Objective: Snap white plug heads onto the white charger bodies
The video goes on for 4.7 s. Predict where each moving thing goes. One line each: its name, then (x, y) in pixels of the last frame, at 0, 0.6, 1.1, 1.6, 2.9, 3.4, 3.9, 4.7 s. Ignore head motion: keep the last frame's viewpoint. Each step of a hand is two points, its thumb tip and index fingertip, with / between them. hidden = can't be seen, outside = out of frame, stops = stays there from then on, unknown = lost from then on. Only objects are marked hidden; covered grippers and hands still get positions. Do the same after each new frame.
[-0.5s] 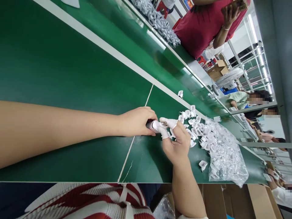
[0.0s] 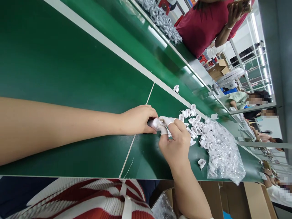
white charger body: (151, 123) (154, 123) (161, 56) hidden hidden hidden hidden hidden
white plug head: (157, 124) (159, 123) (154, 49) (150, 47) hidden hidden hidden hidden
white plug head: (176, 89) (176, 89) (176, 89) (184, 86) hidden hidden hidden hidden
white charger body: (214, 116) (214, 116) (214, 116) (214, 116) (210, 115) (193, 117) (161, 123) (164, 123)
white plug head: hidden hidden (167, 136) (166, 128) hidden hidden (176, 122) (165, 122)
left hand: (155, 132)/(153, 125) (157, 133)/(158, 125) (157, 64)/(150, 55) (168, 85)/(167, 78) (207, 122)/(202, 113) unknown
right hand: (167, 125)/(160, 124) (165, 125)/(163, 120) (162, 140)/(169, 122) (170, 135)/(165, 124) unknown

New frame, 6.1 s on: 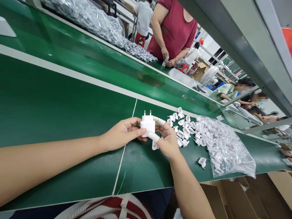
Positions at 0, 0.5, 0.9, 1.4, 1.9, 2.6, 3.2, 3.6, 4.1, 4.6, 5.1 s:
white charger body: (148, 128) (147, 127) (145, 130) (142, 133) (143, 132) (145, 126) (146, 128) (143, 128) (144, 129) (142, 134) (136, 136)
white plug head: (147, 119) (145, 120) (143, 121) (140, 124) (140, 124) (143, 138) (145, 141) (144, 131) (142, 119) (142, 123) (138, 125)
left hand: (149, 130)/(148, 127) (145, 125)/(149, 125) (146, 126)/(150, 130) (144, 117)/(143, 126) (147, 123)/(150, 130) (138, 134)/(153, 127) (142, 138)/(155, 129) (146, 136)/(149, 125) (145, 123)/(146, 135) (145, 125)/(149, 131) (145, 127)/(143, 136)
right hand: (148, 133)/(151, 117) (147, 134)/(151, 119) (144, 137)/(149, 122) (144, 138)/(146, 124) (144, 138)/(146, 125) (149, 138)/(151, 119) (155, 136)/(153, 122) (155, 129)/(150, 129) (144, 140)/(150, 121) (138, 147)/(148, 126) (134, 153)/(146, 129)

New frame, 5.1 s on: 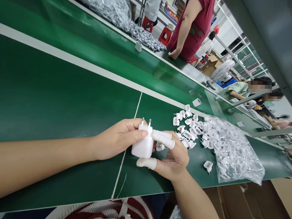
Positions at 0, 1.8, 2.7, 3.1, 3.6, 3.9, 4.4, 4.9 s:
white charger body: (142, 146) (143, 145) (134, 89) (129, 60) (129, 60) (129, 60) (129, 60) hidden
white plug head: (146, 130) (147, 129) (135, 79) (127, 49) (127, 49) (127, 49) hidden hidden
white charger body: (197, 102) (197, 102) (197, 102) (178, 86) (153, 134) (144, 134) (139, 134) (139, 133)
white plug head: (160, 146) (160, 146) (157, 136) (170, 122) (165, 128) (159, 132) (142, 132) (140, 132)
left hand: (153, 130)/(149, 139) (151, 123)/(145, 138) (145, 72)/(131, 47) (170, 91)/(167, 85) (149, 132)/(152, 120) (147, 142)/(148, 132) (145, 140)/(146, 133) (144, 140)/(146, 133)
right hand: (138, 159)/(154, 134) (141, 152)/(155, 132) (164, 144)/(161, 144) (173, 125)/(166, 123) (168, 131)/(167, 121) (161, 133)/(162, 127) (146, 134)/(143, 127) (146, 132)/(143, 128)

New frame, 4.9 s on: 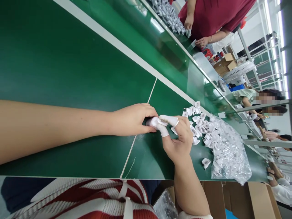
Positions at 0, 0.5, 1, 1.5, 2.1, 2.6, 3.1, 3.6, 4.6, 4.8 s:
white charger body: (150, 122) (150, 122) (149, 121) (149, 122) (147, 121) (148, 122) (148, 121) (174, 138) (187, 58) (187, 58)
white plug head: (156, 122) (155, 122) (154, 120) (156, 122) (149, 120) (149, 121) (149, 121) (191, 142) (197, 50) (197, 50)
white charger body: (222, 114) (222, 114) (222, 114) (222, 114) (222, 114) (222, 114) (222, 114) (222, 114) (222, 114) (241, 104)
white plug head: hidden hidden hidden hidden hidden hidden hidden hidden (188, 119) (194, 117)
left hand: (156, 130)/(157, 124) (156, 130)/(157, 124) (156, 129)/(157, 125) (156, 130)/(156, 125) (155, 129)/(156, 125) (156, 129)/(156, 124) (157, 129)/(156, 125) (163, 128)/(161, 119) (193, 93)/(194, 80) (197, 98)/(195, 89)
right hand: (161, 123)/(161, 118) (163, 123)/(161, 119) (162, 122)/(161, 118) (164, 123)/(164, 119) (162, 123)/(161, 120) (165, 122)/(163, 119) (165, 121)/(162, 119) (171, 121)/(178, 105) (190, 119)/(188, 110) (196, 118)/(197, 113)

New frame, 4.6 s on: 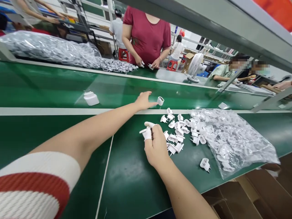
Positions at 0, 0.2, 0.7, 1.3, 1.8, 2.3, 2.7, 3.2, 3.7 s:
white charger body: (160, 101) (159, 100) (125, 141) (109, 156) (104, 158) (106, 158) (103, 159) (101, 160) (98, 156)
white plug head: (146, 132) (153, 126) (140, 130) (123, 146) (113, 152) (115, 151) (116, 151) (118, 151) (112, 140)
left hand: (155, 103)/(151, 93) (164, 104)/(159, 98) (130, 143)/(135, 128) (124, 159)/(127, 149) (121, 157)/(124, 152) (124, 157)/(124, 152) (122, 156)/(124, 151) (121, 157)/(124, 151) (117, 157)/(122, 148)
right hand: (148, 131)/(144, 124) (155, 125)/(155, 121) (141, 133)/(145, 123) (123, 149)/(124, 136) (120, 150)/(109, 148) (124, 148)/(115, 148) (124, 147)/(120, 149) (125, 148)/(119, 142) (115, 164)/(112, 142)

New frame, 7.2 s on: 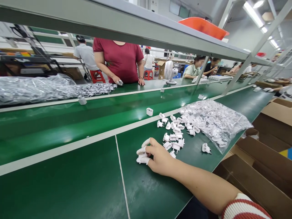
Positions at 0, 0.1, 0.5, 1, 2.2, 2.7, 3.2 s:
white charger body: (150, 112) (150, 112) (150, 112) (150, 112) (120, 171) (122, 170) (123, 171)
white plug head: (142, 158) (143, 159) (141, 161) (144, 155) (131, 162) (127, 165) (127, 167)
right hand: (141, 159)/(136, 155) (142, 161)/(137, 156) (143, 163)/(136, 157) (148, 156)/(138, 151) (137, 160)/(130, 156) (135, 161)/(128, 159) (136, 160)/(129, 161)

